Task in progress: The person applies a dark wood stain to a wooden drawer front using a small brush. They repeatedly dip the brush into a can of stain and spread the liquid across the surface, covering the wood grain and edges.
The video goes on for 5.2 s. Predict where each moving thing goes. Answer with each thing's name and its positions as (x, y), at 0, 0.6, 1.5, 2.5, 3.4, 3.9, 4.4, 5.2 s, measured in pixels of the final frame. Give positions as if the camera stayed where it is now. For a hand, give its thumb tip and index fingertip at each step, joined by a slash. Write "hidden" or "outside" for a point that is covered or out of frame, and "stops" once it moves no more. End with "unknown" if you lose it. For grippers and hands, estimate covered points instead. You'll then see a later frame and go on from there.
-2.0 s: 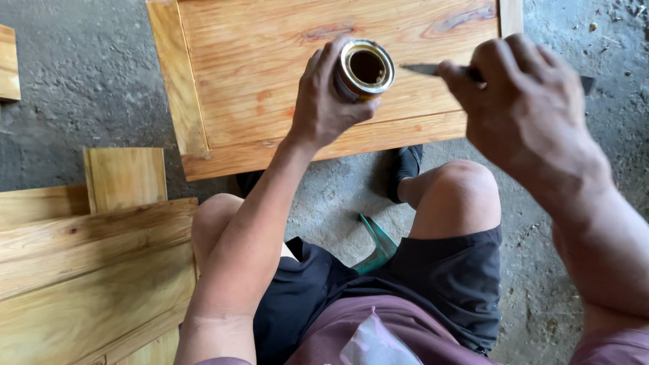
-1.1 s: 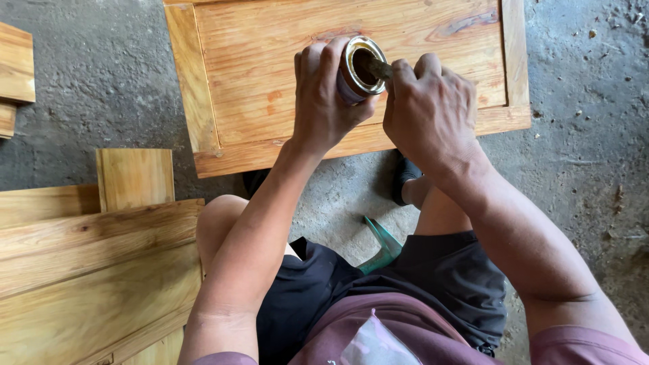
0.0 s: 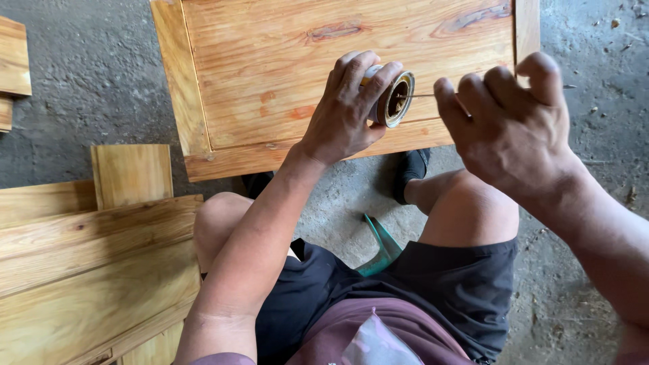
thin metal putty blade: (442, 95) (440, 99) (509, 34) (507, 40) (503, 51) (499, 33) (496, 25) (491, 35)
left hand: (384, 121)/(398, 65) (388, 120)/(392, 67) (395, 114)/(383, 65) (395, 116)/(384, 66) (394, 121)/(383, 71) stops
right hand: (456, 99)/(447, 86) (453, 95)/(448, 95) (521, 49)/(517, 42) (516, 51)/(515, 41) (510, 62)/(508, 52) (508, 48)/(506, 31) (512, 43)/(498, 25) (507, 48)/(500, 34)

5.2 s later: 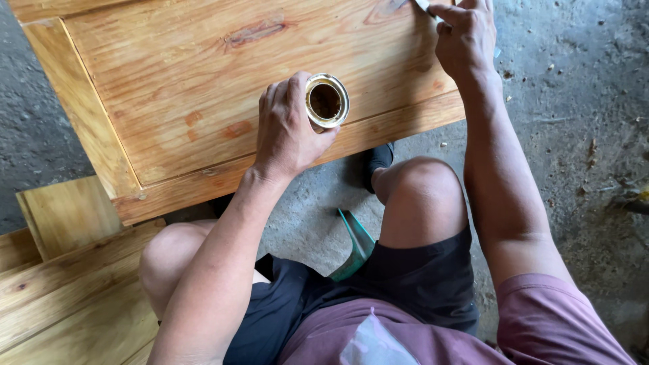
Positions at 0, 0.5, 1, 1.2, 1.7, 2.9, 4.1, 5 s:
small open tin can: (323, 102) (324, 104) (325, 102) (324, 103) (324, 103) (318, 101) (301, 108) (281, 97)
thin metal putty blade: (428, 9) (435, 3) (523, 16) hidden hidden (464, 4) (334, 116) (297, 92)
left hand: (336, 123)/(312, 75) (336, 124)/(311, 77) (337, 122)/(312, 75) (337, 123)/(312, 76) (336, 125)/(310, 77) (331, 122)/(304, 74) (307, 122)/(290, 80) (291, 113)/(264, 66)
right hand: (446, 21)/(437, 7) (450, 16)/(440, 1) (473, 10)/outside (470, 8)/outside (459, 19)/(448, 8) (470, 9)/outside (354, 122)/(330, 104) (316, 106)/(321, 93)

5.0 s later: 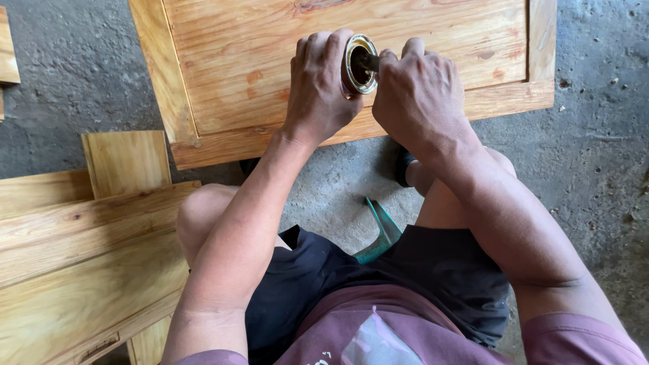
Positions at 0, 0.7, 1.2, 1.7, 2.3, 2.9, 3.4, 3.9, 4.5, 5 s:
small open tin can: (357, 66) (358, 61) (386, 69) (389, 72) (389, 70) (388, 70) (387, 70) (384, 69) (385, 69) (381, 65)
thin metal putty blade: (373, 63) (427, 75) (542, 8) (524, 7) (531, 14) (535, 17) (533, 14) hidden hidden hidden
left hand: (360, 84)/(350, 32) (372, 85)/(350, 30) (399, 93)/(380, 37) (398, 96)/(382, 34) (398, 97)/(382, 35) (398, 97)/(382, 34) (395, 97)/(379, 34) (395, 96)/(377, 34) (394, 95)/(377, 34) (393, 91)/(374, 30)
right hand: (390, 79)/(396, 68) (433, 87)/(435, 64) (556, 31)/(551, 17) (529, 23)/(530, 3) (533, 23)/outside (536, 25)/(539, 13) (541, 22)/(534, 9) (534, 29)/(529, 3) (534, 20)/(530, 14) (527, 27)/(526, 14)

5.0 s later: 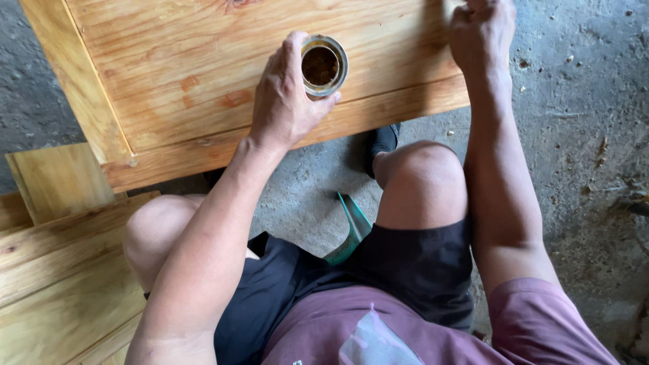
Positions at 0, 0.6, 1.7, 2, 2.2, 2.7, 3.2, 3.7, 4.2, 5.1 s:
small open tin can: (319, 67) (168, 142) (353, 221) (321, 208) (310, 197) (315, 172) (266, 47) (278, 49) stops
thin metal putty blade: hidden (617, 124) (469, 170) (433, 181) (456, 141) (455, 106) (419, 64) (398, 65) (403, 56) (393, 58)
left hand: (337, 93)/(304, 32) (223, 159)/(119, 126) (361, 236)/(346, 206) (339, 222)/(308, 193) (333, 212)/(296, 183) (343, 186)/(295, 153) (309, 68)/(231, 35) (316, 67)/(245, 28) stops
right hand: (468, 16)/(466, 3) (621, 166)/(625, 151) (394, 240)/(390, 228) (455, 185)/(457, 187) (482, 149)/(479, 149) (465, 121)/(467, 113) (446, 73)/(440, 76) (424, 76)/(415, 71) (428, 69)/(415, 61) (415, 76)/(405, 69)

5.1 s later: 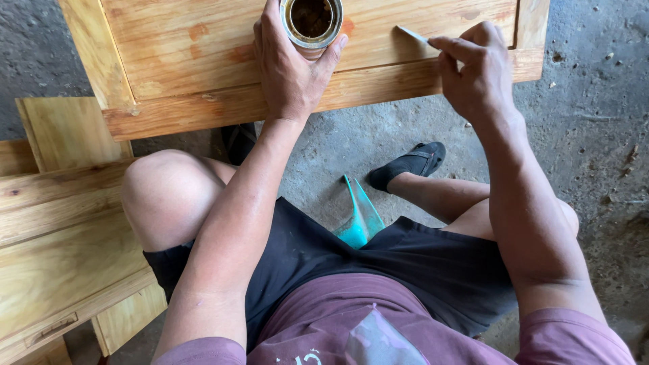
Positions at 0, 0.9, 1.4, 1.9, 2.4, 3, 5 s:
small open tin can: (311, 20) (315, 22) (313, 25) (315, 30) (319, 74) (258, 43) (269, 60)
thin metal putty blade: (420, 39) (445, 56) (447, 52) (490, 43) (527, 35) (465, 121) (329, 97)
framed wooden panel: (304, 41) (304, 41) (304, 41) (304, 41) (328, 37) (361, 59) (371, 102)
left hand: (343, 39)/outside (349, 39)/outside (348, 40)/outside (345, 45)/(284, 3) (346, 101)/(294, 61) (296, 61)/(241, 30) (296, 55)/(238, 36)
right hand: (440, 58)/(431, 51) (472, 66)/(459, 60) (474, 62)/(462, 57) (442, 83)/(429, 82) (528, 44)/(526, 48) (462, 135)/(459, 138) (361, 100)/(341, 98)

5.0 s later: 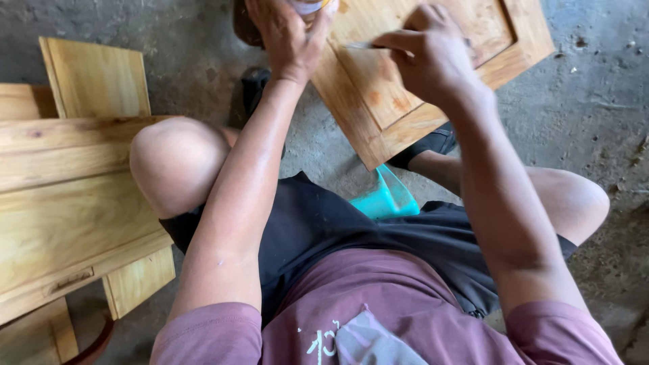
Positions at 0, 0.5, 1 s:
thin metal putty blade: (367, 46) (359, 31) (396, 90)
right hand: (398, 52)/(380, 47) (389, 42)/(372, 35) (422, 94)/(406, 89)

